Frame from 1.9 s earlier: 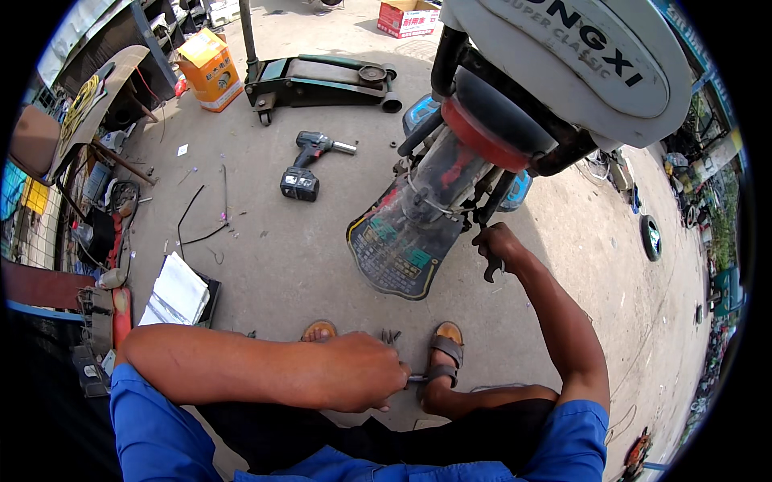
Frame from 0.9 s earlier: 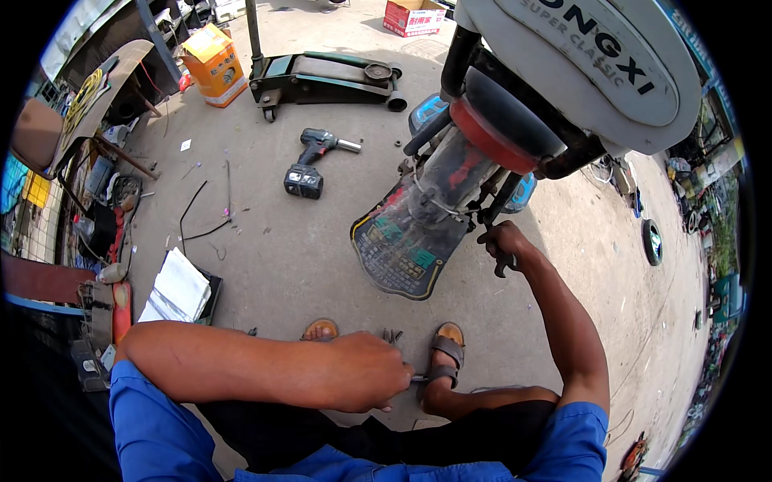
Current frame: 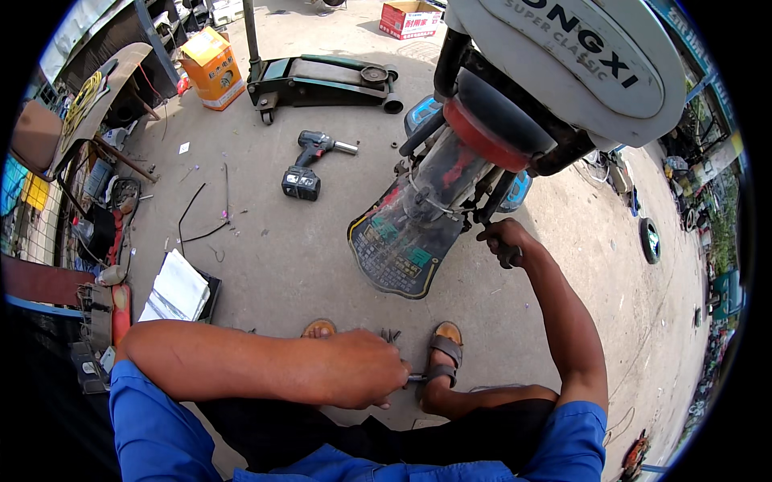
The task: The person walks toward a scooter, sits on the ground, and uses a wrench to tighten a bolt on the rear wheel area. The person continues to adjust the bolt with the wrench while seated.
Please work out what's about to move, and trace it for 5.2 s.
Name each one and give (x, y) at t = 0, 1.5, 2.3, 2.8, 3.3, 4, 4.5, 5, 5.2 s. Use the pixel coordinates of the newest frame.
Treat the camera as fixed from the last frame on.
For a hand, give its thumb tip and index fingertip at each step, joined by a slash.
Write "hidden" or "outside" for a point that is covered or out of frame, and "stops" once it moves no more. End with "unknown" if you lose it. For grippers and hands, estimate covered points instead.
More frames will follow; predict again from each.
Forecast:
dark metal open-end wrench: (499, 246) (465, 261) (483, 260) (494, 245) (477, 262) (463, 254) (480, 260) (466, 258) (464, 258)
right hand: (487, 234)/(484, 242) (459, 258)/(461, 268) (477, 249)/(478, 260) (483, 232)/(480, 241) (472, 259)/(475, 268) (460, 247)/(461, 258) (476, 250)/(476, 259) (463, 249)/(462, 259) (461, 252)/(460, 261)

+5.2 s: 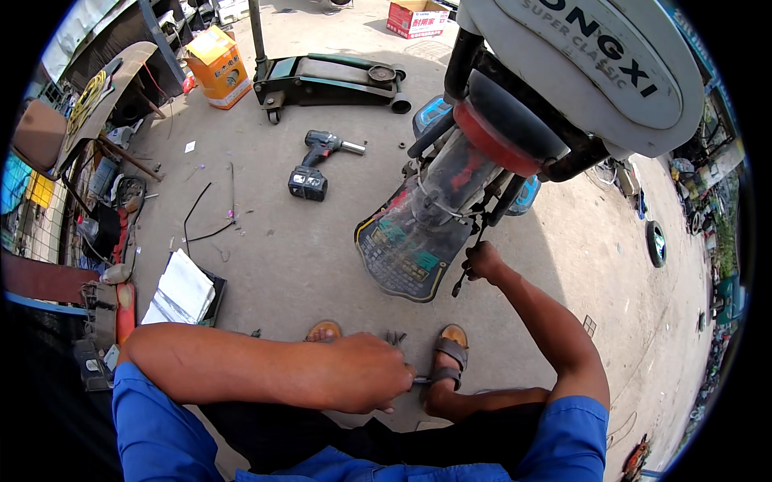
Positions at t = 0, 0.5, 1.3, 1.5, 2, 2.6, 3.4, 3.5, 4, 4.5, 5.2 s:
dark metal open-end wrench: (470, 260) (504, 249) (489, 264) (506, 253) (472, 261) (497, 258) (507, 251) (505, 250) (483, 266) (506, 247) (503, 253)
right hand: (467, 254)/(466, 264) (492, 235)/(494, 244) (484, 251)/(484, 260) (493, 239)/(495, 248) (465, 258)/(468, 265) (484, 242)/(485, 252) (492, 239)/(497, 247) (489, 238)/(492, 247) (473, 262)/(475, 268) (495, 234)/(492, 243) (491, 241)/(492, 250)

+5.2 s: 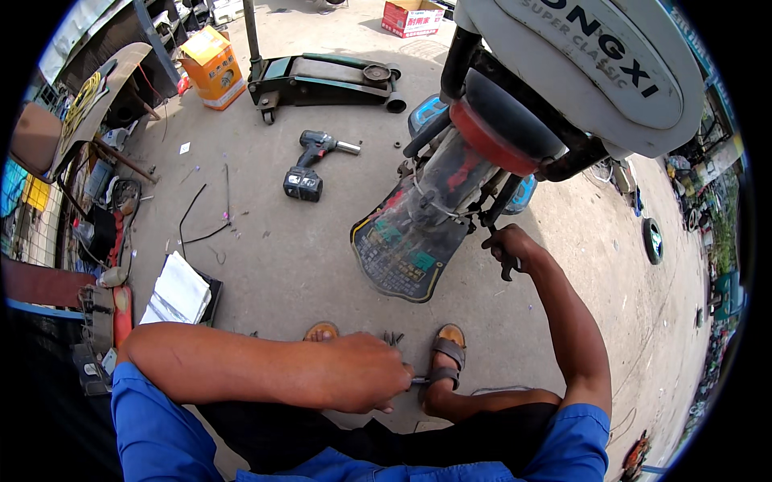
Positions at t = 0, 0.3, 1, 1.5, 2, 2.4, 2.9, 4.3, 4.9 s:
dark metal open-end wrench: (502, 253) (504, 247) (487, 262) (467, 262) (491, 261) (475, 259) (486, 263) (468, 261) (501, 256)
right hand: (489, 241)/(491, 250) (487, 235)/(483, 243) (482, 254)/(483, 265) (464, 253)/(465, 267) (485, 250)/(487, 261) (469, 250)/(472, 260) (481, 252)/(482, 263) (465, 253)/(466, 263) (490, 241)/(487, 251)

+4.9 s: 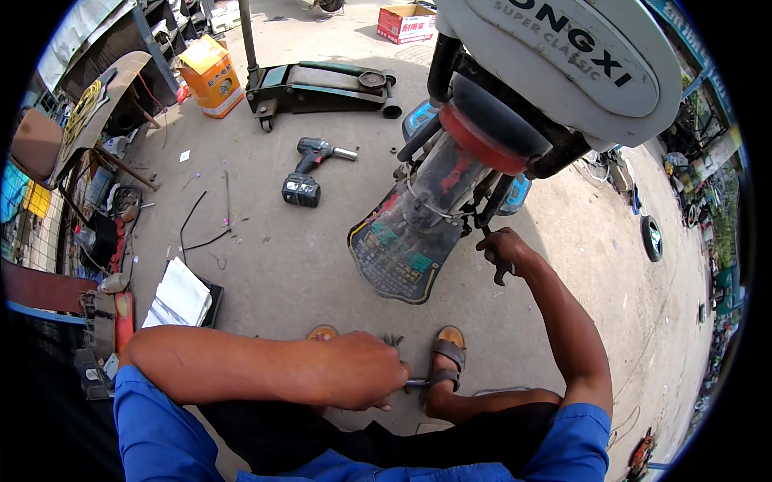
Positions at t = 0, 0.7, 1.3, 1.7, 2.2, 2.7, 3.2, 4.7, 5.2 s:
dark metal open-end wrench: (497, 257) (480, 265) (470, 264) (487, 260) (467, 264) (496, 256) (470, 264) (490, 257) (480, 265)
right hand: (486, 243)/(483, 252) (478, 257)/(478, 266) (463, 256)/(464, 266) (480, 246)/(482, 256) (462, 257)/(463, 270) (482, 243)/(485, 254) (468, 257)/(468, 270) (478, 243)/(477, 253) (476, 255)/(478, 266)

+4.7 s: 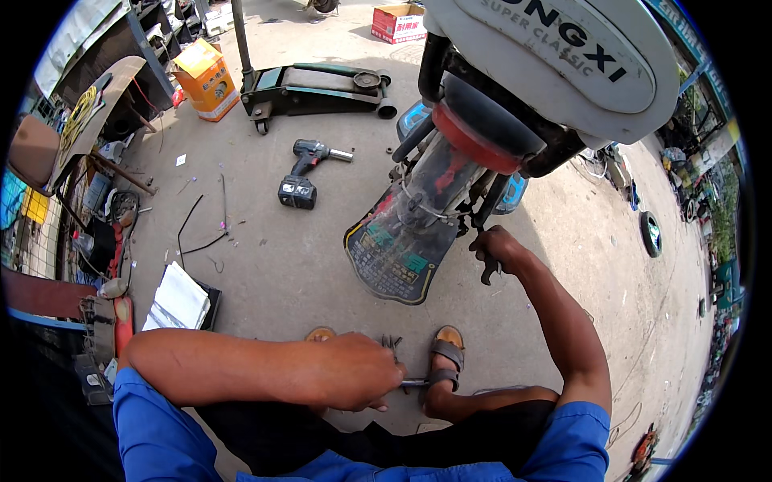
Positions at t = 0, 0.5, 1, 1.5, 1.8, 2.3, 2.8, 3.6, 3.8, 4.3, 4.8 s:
dark metal open-end wrench: (489, 257) (479, 264) (477, 261) (483, 265) (500, 248) (469, 265) (494, 246) (464, 260) (475, 250) (479, 252) (460, 255)
left hand: (378, 408)/(388, 375) (377, 407)/(386, 375) (377, 406)/(388, 375) (378, 408)/(387, 376) (379, 409)/(389, 376) (377, 409)/(386, 377) (376, 410)/(380, 376) (396, 391)/(403, 356) (398, 390)/(403, 353) (396, 383)/(403, 348) (400, 382)/(402, 346)
right hand: (477, 243)/(476, 253) (475, 254)/(477, 266) (470, 247)/(470, 258) (478, 256)/(478, 267) (487, 239)/(486, 249) (464, 261)/(468, 273) (480, 237)/(479, 244) (459, 255)/(459, 264) (471, 241)/(471, 247) (473, 243)/(473, 250) (459, 241)/(458, 247)

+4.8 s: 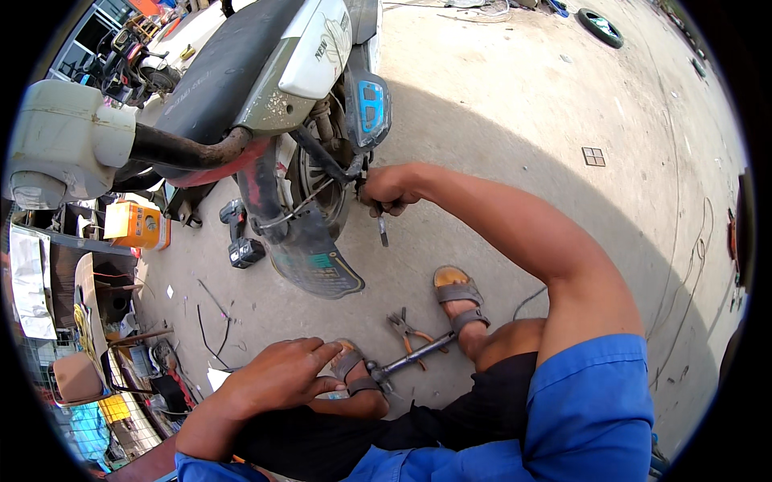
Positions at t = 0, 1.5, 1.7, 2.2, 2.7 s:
dark metal open-end wrench: (379, 210) (383, 192) (383, 222) (396, 206) (388, 186)
left hand: (344, 389)/(339, 351) (337, 385)/(333, 350) (336, 384)/(333, 349) (313, 346)/(301, 305) unknown
right hand: (368, 198)/(370, 204) (374, 192)/(375, 197) (378, 214)/(374, 221) (395, 211)/(400, 218) (374, 184)/(374, 188)

